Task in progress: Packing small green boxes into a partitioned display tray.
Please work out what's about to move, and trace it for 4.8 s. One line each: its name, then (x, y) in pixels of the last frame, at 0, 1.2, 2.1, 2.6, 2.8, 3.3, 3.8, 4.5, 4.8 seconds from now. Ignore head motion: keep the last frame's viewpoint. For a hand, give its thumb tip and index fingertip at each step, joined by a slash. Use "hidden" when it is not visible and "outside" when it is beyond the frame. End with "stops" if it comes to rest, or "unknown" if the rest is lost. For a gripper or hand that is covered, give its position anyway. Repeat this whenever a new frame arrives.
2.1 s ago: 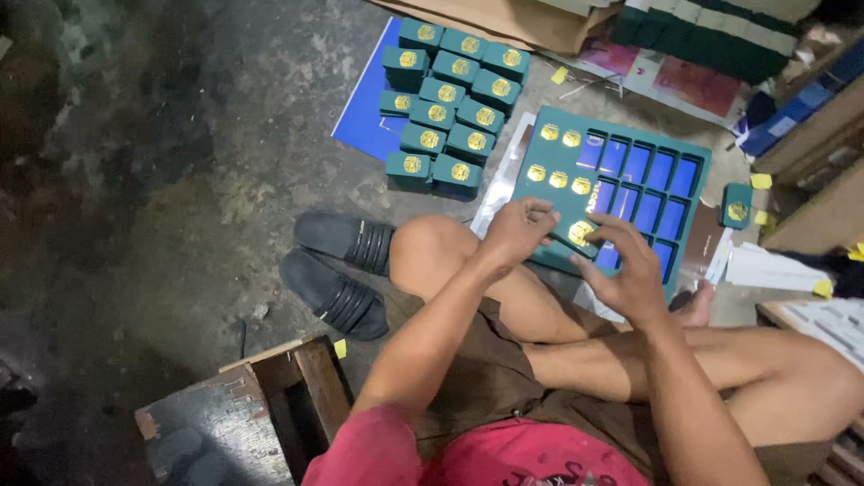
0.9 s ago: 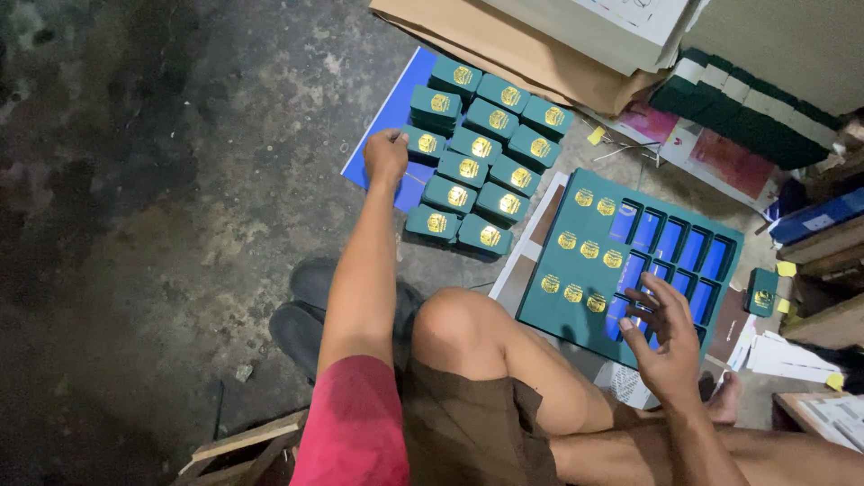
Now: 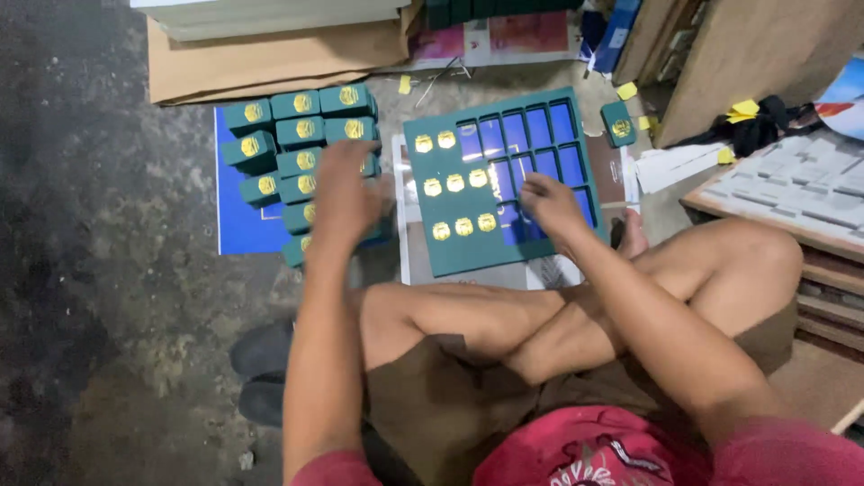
stack of green cards with gold emblem: (478, 178) hidden (482, 188) (482, 187) (480, 191) (478, 190) (478, 190) (524, 203) (552, 229)
left hand: (388, 175)/(376, 145) (495, 257)/(465, 181) (495, 253)/(462, 176) (503, 214)/(454, 167) (481, 188)/(463, 187) (482, 184)/(468, 190) (481, 173)/(464, 179) (524, 216)/(510, 176) (501, 223)/(497, 219)
right hand: (524, 194)/(526, 176) (483, 186)/(498, 183) (488, 168)/(487, 176) (477, 166)/(482, 167) (481, 171)/(478, 172) (478, 168)/(480, 175) (492, 169)/(488, 179) (535, 198)/(528, 184) (571, 228)/(567, 211)

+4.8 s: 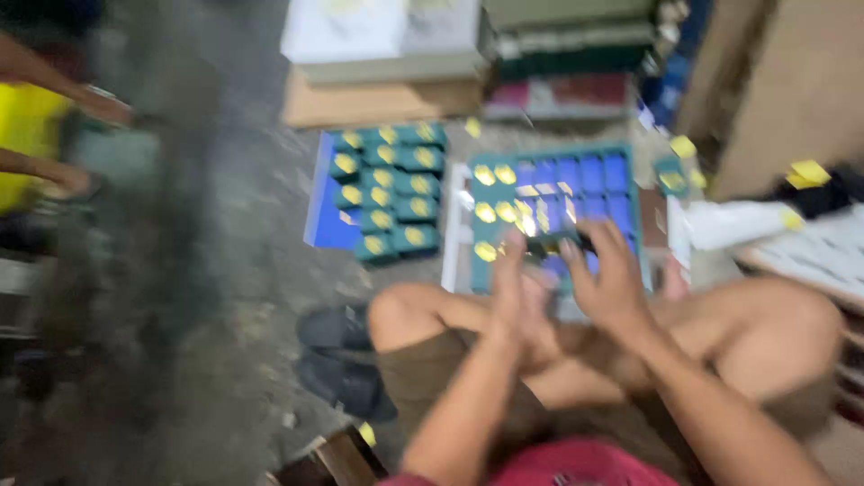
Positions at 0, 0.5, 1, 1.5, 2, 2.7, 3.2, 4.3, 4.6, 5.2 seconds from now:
stack of green cards with gold emblem: (551, 244) (537, 278) (545, 283) (545, 295) (541, 298) (546, 288) (539, 286) (546, 297) (545, 299) (540, 305)
left hand: (512, 239)/(517, 241) (534, 251)/(534, 241) (513, 243)/(521, 270) (527, 271)/(530, 294) (533, 269)/(531, 291) (531, 277)/(542, 272) (518, 261)/(519, 266) (525, 275)/(534, 282) (525, 275)/(536, 282) (523, 281)/(534, 290)
right hand: (569, 246)/(566, 230) (564, 309)/(557, 280) (565, 284)/(566, 275) (562, 291)/(557, 289) (568, 287)/(563, 294) (573, 290)/(558, 291) (553, 294)/(553, 274) (567, 293)/(562, 291) (571, 294)/(566, 293) (568, 297)/(568, 300)

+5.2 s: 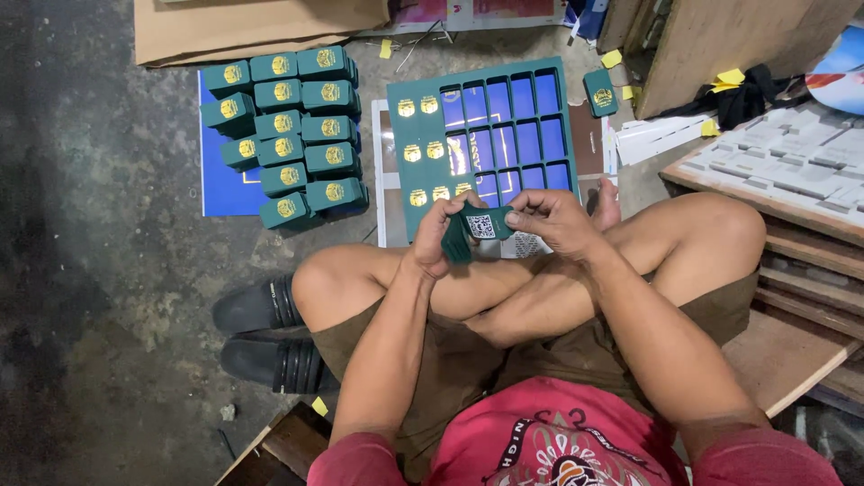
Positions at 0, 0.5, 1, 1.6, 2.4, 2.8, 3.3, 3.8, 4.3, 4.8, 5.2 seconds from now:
stack of green cards with gold emblem: (478, 227) (474, 232) (474, 233) (473, 234) (472, 234) (472, 235) (471, 235) (483, 214) (483, 227) (483, 223) (483, 207)
left hand: (457, 203)/(470, 212) (458, 206)/(470, 216) (458, 207)/(469, 219) (460, 208)/(470, 218) (460, 208)/(472, 216) (458, 208)/(472, 217) (459, 208)/(470, 218) (463, 192)/(472, 197) (467, 202)/(478, 212) (464, 200)/(474, 212) (474, 198)/(481, 197)
right hand: (507, 215)/(506, 218) (508, 219)/(506, 220) (509, 219)/(509, 220) (512, 219)/(506, 221) (509, 215)/(502, 219) (508, 214)/(500, 215) (508, 211)/(497, 211) (492, 226)/(490, 194) (505, 220)/(507, 219) (510, 207)/(510, 217) (502, 221)/(502, 201)

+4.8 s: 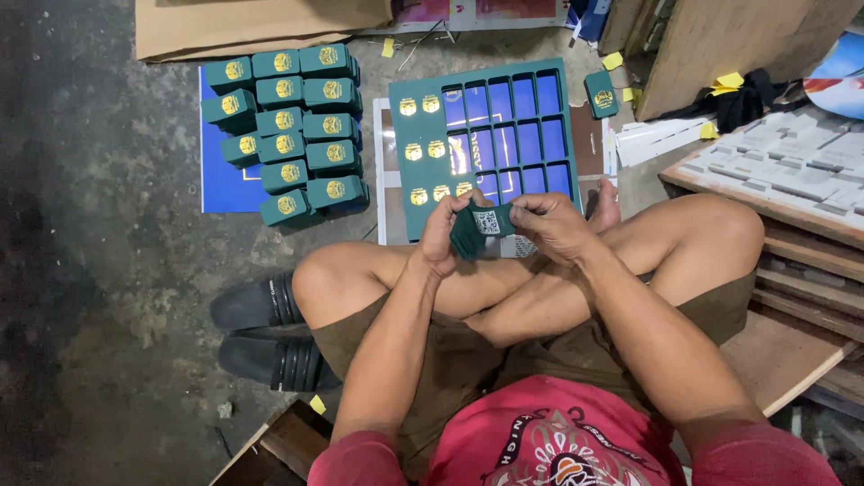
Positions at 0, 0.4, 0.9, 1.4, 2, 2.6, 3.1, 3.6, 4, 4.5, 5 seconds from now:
stack of green cards with gold emblem: (482, 224) (482, 207) (438, 218) (199, 143) (237, 143) stops
left hand: (463, 201)/(473, 212) (473, 199)/(479, 197) (437, 210)/(432, 202) (209, 150)/(204, 147) (239, 148)/(232, 149) (208, 142)/(201, 149) (431, 204)/(423, 138) (458, 222)/(445, 158) (459, 227)/(444, 163) (477, 242)/(447, 162) (476, 241)/(445, 164)
right hand: (509, 208)/(509, 218) (500, 221)/(501, 201) (455, 239)/(450, 215) (437, 234)/(428, 177) (430, 224)/(420, 172) (460, 202)/(460, 165) (495, 185)/(495, 170) (458, 193)/(483, 186) (472, 193)/(492, 190) (478, 191)/(485, 195) (473, 176)/(476, 196)

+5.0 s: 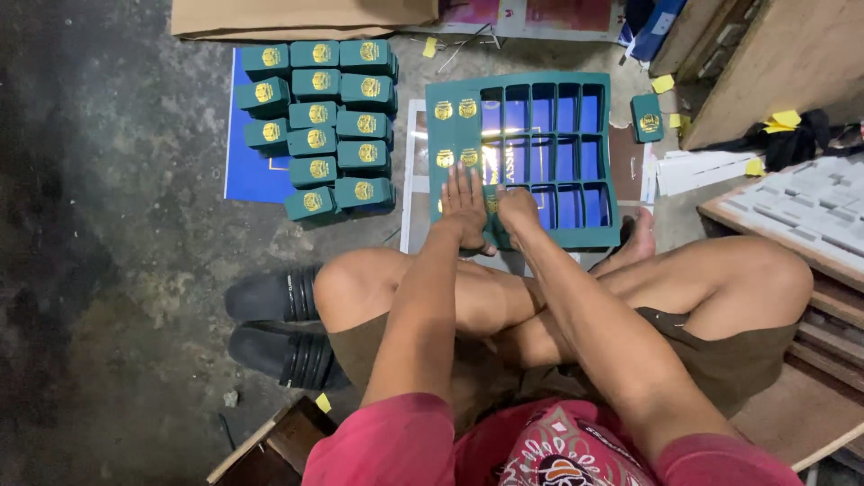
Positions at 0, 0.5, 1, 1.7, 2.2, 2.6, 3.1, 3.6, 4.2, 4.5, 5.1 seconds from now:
stack of green cards with gold emblem: (493, 204) (492, 202) (496, 205) (490, 207) (494, 210) (495, 209) (499, 215) (493, 214) (476, 214) (482, 208) (498, 246)
left hand: (495, 252)/(471, 171) (492, 253)/(468, 169) (493, 253)/(470, 168) (491, 209)/(472, 215) (493, 210)/(475, 216) (501, 213)/(479, 216) (505, 203)/(484, 208) (502, 198)/(489, 205) (486, 204)/(471, 194) (496, 210)/(480, 194) (502, 231)/(497, 197)
right hand: (499, 188)/(500, 208) (499, 185)/(498, 189) (493, 183)/(492, 188) (496, 188)/(492, 196) (500, 189)/(495, 196) (503, 189)/(495, 200) (511, 193)/(509, 197) (502, 192)/(499, 195) (497, 211)/(495, 220) (496, 207)/(499, 208) (516, 230)/(512, 222)

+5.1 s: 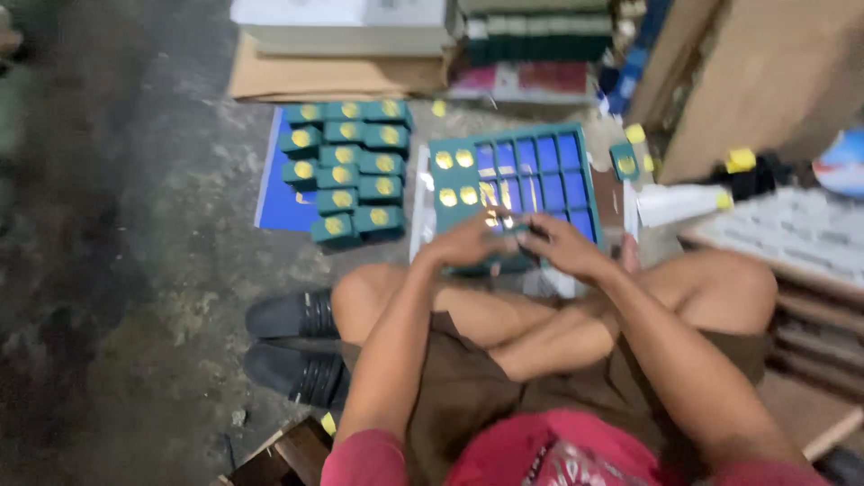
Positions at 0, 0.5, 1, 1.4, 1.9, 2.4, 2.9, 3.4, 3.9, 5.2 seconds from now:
left hand: (509, 237)/(505, 211) (483, 217)/(479, 217) (481, 216)/(487, 224) (482, 221)/(485, 224) (489, 232)/(494, 242) (496, 229)/(505, 240) (484, 217)/(500, 230) (467, 208)/(490, 216) (495, 227)/(496, 231) (490, 225)/(487, 236)
right hand: (522, 238)/(519, 233) (513, 239)/(518, 214) (512, 245)/(515, 209) (505, 250)/(502, 218) (518, 246)/(514, 238) (531, 238)/(519, 235) (543, 218)/(518, 233) (530, 241)/(531, 219) (511, 251)/(519, 212) (524, 243)/(518, 238)

